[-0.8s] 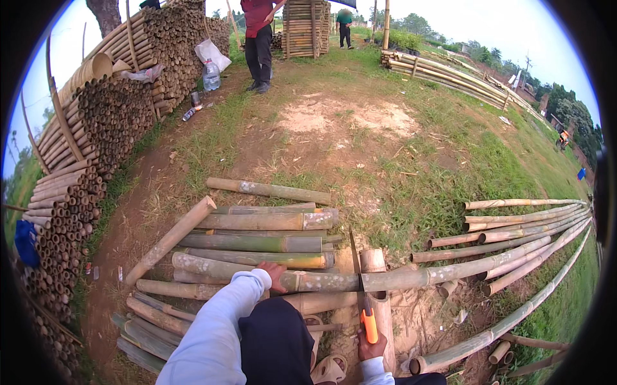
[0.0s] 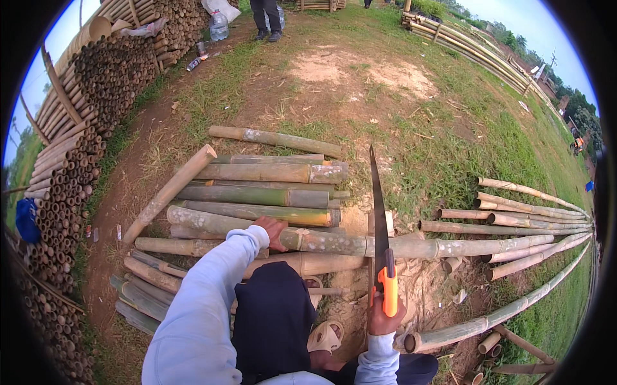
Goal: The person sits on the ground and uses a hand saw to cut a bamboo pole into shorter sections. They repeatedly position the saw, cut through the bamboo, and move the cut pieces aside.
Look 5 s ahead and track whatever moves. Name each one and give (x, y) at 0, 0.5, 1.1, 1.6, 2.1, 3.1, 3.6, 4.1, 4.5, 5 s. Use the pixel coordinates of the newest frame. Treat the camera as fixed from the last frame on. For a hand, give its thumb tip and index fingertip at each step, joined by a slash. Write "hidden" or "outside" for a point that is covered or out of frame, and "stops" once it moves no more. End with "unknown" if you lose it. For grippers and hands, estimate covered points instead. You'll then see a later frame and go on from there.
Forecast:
hand saw with orange handle: (384, 248) (395, 298) (385, 297) (388, 315) (364, 277) (355, 313) (358, 304) (362, 269) (359, 274) (359, 305)
white-speckled bamboo section: (270, 236) (273, 233) (275, 239) (276, 251) (280, 257) (272, 254) (270, 254) (275, 251) (271, 250) (270, 251)
left hand: (283, 252)/(281, 227) (278, 246)/(283, 220) (268, 252)/(277, 227) (261, 262)/(261, 240) (269, 274)/(271, 256) (273, 265)/(275, 257) (271, 264)/(270, 253) (273, 265)/(273, 255) (271, 264)/(271, 251) (266, 262)/(266, 251)
right hand: (379, 294)/(381, 285) (385, 343)/(389, 335) (373, 344)/(378, 333) (372, 360)/(378, 351) (355, 316)/(358, 315) (346, 343)/(349, 341) (348, 329)/(352, 329) (353, 305)/(356, 305) (351, 311)/(354, 313) (354, 332)/(357, 328)

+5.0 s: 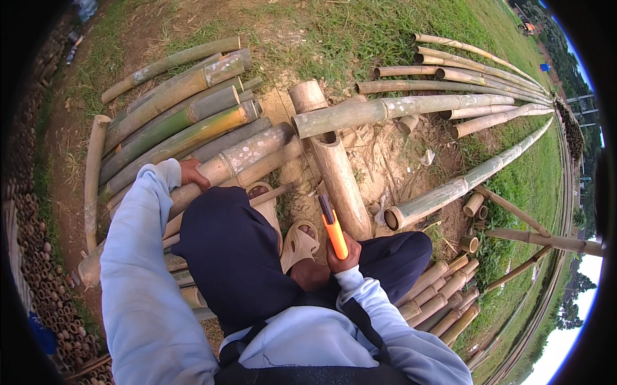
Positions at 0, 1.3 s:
hand saw with orange handle: (321, 196) (466, 280)
white-speckled bamboo section: (206, 175) (204, 140)
left hand: (205, 189)/(203, 177) (184, 155)/(180, 131)
right hand: (327, 230)/(329, 224) (430, 302)/(436, 300)

